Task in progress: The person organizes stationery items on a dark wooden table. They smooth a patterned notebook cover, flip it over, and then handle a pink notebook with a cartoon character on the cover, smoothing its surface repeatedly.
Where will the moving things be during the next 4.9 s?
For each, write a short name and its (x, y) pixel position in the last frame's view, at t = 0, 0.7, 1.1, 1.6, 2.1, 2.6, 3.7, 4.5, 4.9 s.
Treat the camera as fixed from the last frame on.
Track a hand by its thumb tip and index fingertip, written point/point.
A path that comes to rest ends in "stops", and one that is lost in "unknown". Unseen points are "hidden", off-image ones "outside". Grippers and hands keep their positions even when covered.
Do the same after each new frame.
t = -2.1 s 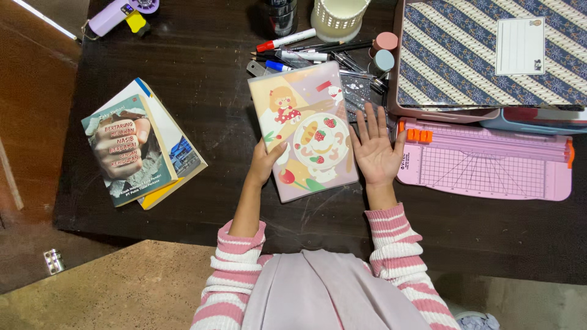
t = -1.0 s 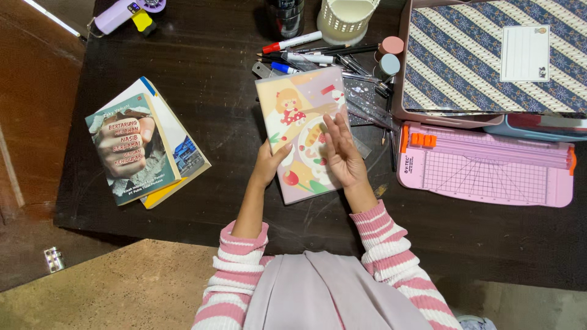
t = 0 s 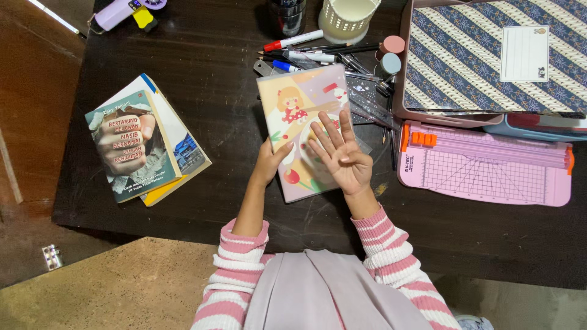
right hand: (343, 160)/(341, 112) (370, 137)/(330, 115) (404, 156)/(339, 140) (414, 172)/(346, 163) (399, 162)/(337, 145) (292, 163)/(302, 129) (291, 170)/(303, 135) (398, 127)/(365, 106) (388, 128)/(358, 106)

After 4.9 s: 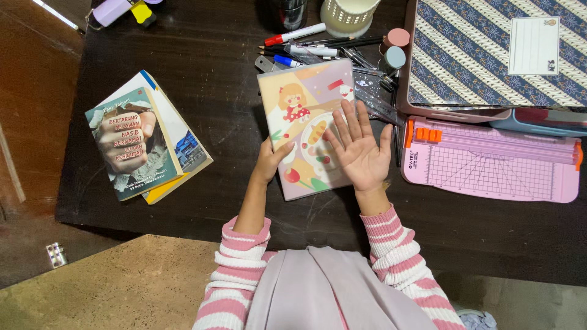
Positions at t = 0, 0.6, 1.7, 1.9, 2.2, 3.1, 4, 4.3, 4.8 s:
pink cartoon notebook: (311, 129) (310, 129) (310, 128) (308, 128) (308, 130) (301, 130) (313, 125) (297, 132) (296, 140)
left hand: (291, 143)/(292, 132) (292, 143)/(292, 132) (290, 144)/(291, 132) (288, 144)/(289, 130) (291, 145)/(291, 133) (282, 140)/(284, 128) (287, 142)/(272, 118) (279, 175)/(275, 124) (241, 167)/(271, 139)
right hand: (390, 124)/(359, 103) (348, 144)/(345, 110) (307, 155)/(306, 119) (283, 167)/(287, 133) (307, 145)/(323, 109) (328, 154)/(332, 126) (347, 144)/(342, 132) (311, 180)/(314, 145) (273, 208)/(264, 173)

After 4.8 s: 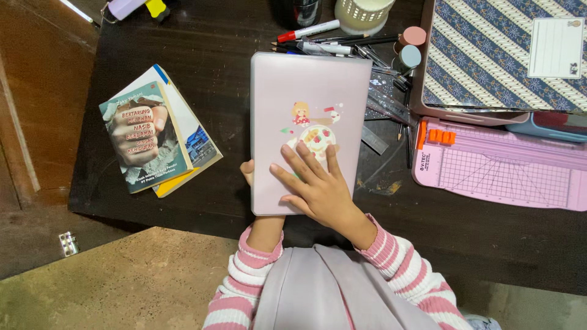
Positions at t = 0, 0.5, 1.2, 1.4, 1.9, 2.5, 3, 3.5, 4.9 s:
pink cartoon notebook: (307, 134) (317, 141) (319, 160) (319, 155) (355, 139) (345, 145) stops
left hand: (251, 160)/(282, 132) (260, 165)/(292, 128) (261, 180)/(308, 137) (298, 201)/(327, 146) (328, 155)/(314, 116) (309, 132)/(311, 130) stops
right hand: (282, 201)/(274, 166) (352, 148)/(362, 112) (364, 155)/(365, 119) (349, 172)/(341, 132) (395, 144)/(376, 124) (375, 140)/(363, 137) (376, 138)/(367, 137) (380, 139)/(369, 135) (385, 146)/(384, 123)

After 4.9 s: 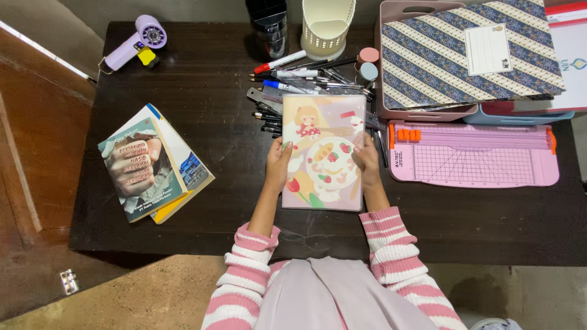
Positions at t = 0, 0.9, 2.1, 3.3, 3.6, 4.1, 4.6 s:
right hand: (356, 147)/(354, 128) (323, 160)/(338, 131) (305, 155)/(308, 129) (294, 142)/(301, 114) (307, 138)/(317, 108) (284, 126)/(298, 92) (324, 115)/(343, 87)

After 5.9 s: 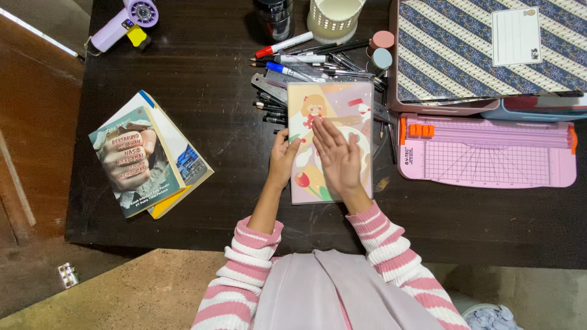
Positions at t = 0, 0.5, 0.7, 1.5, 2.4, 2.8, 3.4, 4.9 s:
right hand: (351, 133)/(323, 119) (322, 159)/(328, 128) (330, 147)/(360, 118) (325, 156)/(345, 125) (294, 179)/(305, 142) (335, 167)/(346, 138) (319, 175)/(327, 142) (304, 177)/(312, 145)

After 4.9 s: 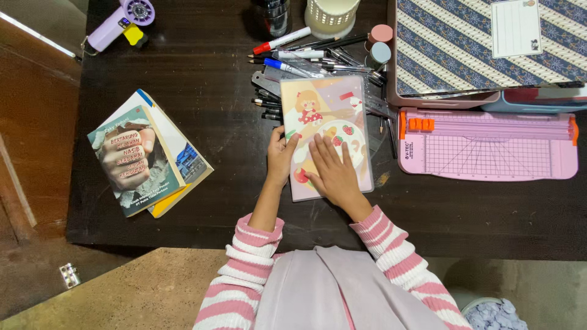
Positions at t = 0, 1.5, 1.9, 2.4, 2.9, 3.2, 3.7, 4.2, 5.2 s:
right hand: (306, 174)/(313, 142) (305, 170)/(313, 136) (337, 152)/(357, 120) (331, 156)/(337, 127) (301, 168)/(306, 135) (327, 149)/(342, 121) (328, 142)/(349, 117) (330, 142)/(347, 115) (318, 157)/(328, 126)

